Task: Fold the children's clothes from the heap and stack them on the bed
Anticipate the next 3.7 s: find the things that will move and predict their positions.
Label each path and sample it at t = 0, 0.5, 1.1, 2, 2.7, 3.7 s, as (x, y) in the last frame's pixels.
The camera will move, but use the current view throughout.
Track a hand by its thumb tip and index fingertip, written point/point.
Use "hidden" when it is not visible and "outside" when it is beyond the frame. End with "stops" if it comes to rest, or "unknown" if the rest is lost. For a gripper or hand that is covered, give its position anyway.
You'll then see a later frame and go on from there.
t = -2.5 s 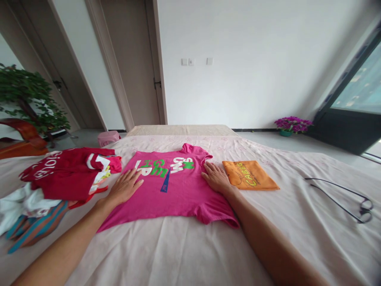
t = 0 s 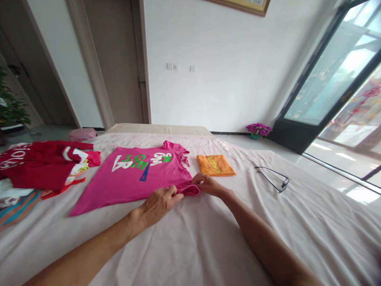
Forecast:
left hand: (173, 199)/(181, 199) (168, 196)/(174, 197) (175, 208)/(182, 204) (141, 210)/(144, 195) (111, 193)/(111, 179) (109, 196)/(111, 182)
right hand: (193, 187)/(192, 189) (198, 188)/(194, 187) (196, 186)/(189, 185) (189, 195)/(183, 183) (190, 193)/(184, 183) (191, 188)/(185, 182)

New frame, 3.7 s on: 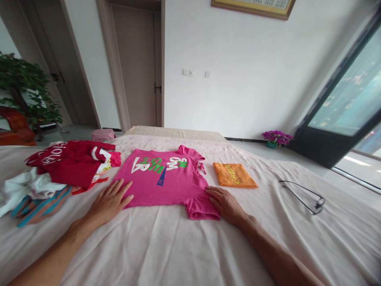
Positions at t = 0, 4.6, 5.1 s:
right hand: (211, 198)/(204, 192) (196, 161)/(196, 160) (208, 182)/(205, 178)

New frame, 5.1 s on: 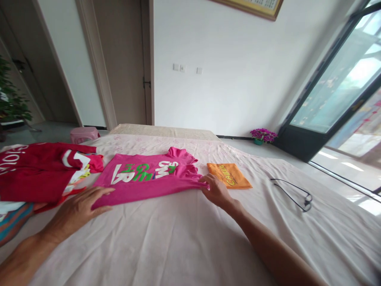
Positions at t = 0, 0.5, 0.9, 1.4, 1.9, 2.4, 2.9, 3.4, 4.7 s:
pink printed T-shirt: (151, 177) (151, 183) (147, 184) (148, 183) (150, 182) (150, 182) stops
left hand: (107, 203)/(110, 190) (94, 211)/(105, 210) (92, 196)/(93, 191) (95, 184)/(93, 184) (109, 189)/(116, 184) (122, 208)/(128, 189) (102, 211)/(106, 193) (118, 198)/(121, 193) (178, 209)/(190, 203)
right hand: (203, 186)/(199, 182) (212, 190)/(204, 193) (198, 177)/(191, 173) (185, 170)/(187, 172) (183, 170)/(181, 165) (175, 194)/(173, 179) (199, 197)/(197, 181) (220, 187)/(217, 189) (218, 203)/(207, 197)

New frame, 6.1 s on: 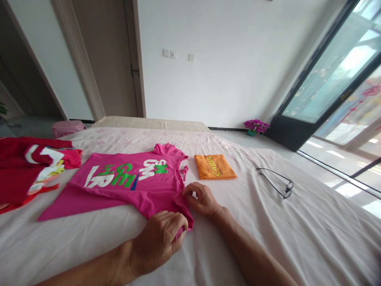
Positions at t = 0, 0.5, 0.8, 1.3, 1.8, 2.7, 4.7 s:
left hand: (182, 230)/(185, 234) (180, 162)/(179, 158) (177, 165)/(174, 161) (167, 162)/(169, 155) (157, 186)/(165, 177) unknown
right hand: (190, 199)/(183, 199) (184, 190)/(187, 194) (183, 181)/(188, 186) (184, 175)/(186, 168) (185, 178)/(187, 168) (173, 161)/(177, 163) (181, 194)/(171, 196)

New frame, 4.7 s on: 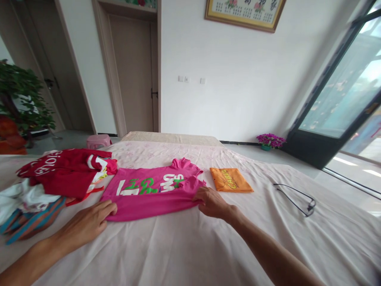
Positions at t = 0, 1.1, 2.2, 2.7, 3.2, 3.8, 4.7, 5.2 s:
right hand: (203, 202)/(194, 203) (184, 177)/(184, 179) (186, 163)/(184, 159) (197, 164)/(196, 161) (198, 174)/(198, 178) (202, 189)/(199, 187) (202, 193)/(199, 195) (206, 199)/(201, 200)

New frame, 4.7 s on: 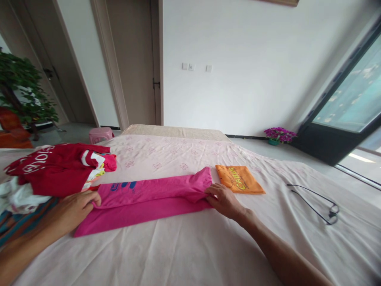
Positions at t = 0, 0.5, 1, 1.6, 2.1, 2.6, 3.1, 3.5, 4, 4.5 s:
pink printed T-shirt: (151, 200) (156, 198) (149, 202) (156, 200) (158, 198) (158, 198) (159, 198) (157, 197) (153, 198) (150, 197)
left hand: (91, 204)/(97, 206) (129, 205)/(133, 190) (183, 203)/(187, 179) (193, 167)/(192, 167) (192, 166)/(194, 163) (192, 163)/(194, 161) (195, 162)/(196, 157) (210, 182)/(216, 178) (197, 193)/(198, 185) (190, 200)/(197, 201)
right hand: (208, 196)/(205, 198) (213, 202)/(206, 204) (206, 195)/(201, 193) (215, 166)/(210, 163) (210, 174)/(204, 171) (203, 180)/(198, 170) (198, 173)/(197, 170) (204, 175)/(202, 171) (207, 173)/(205, 175) (204, 175)/(202, 171)

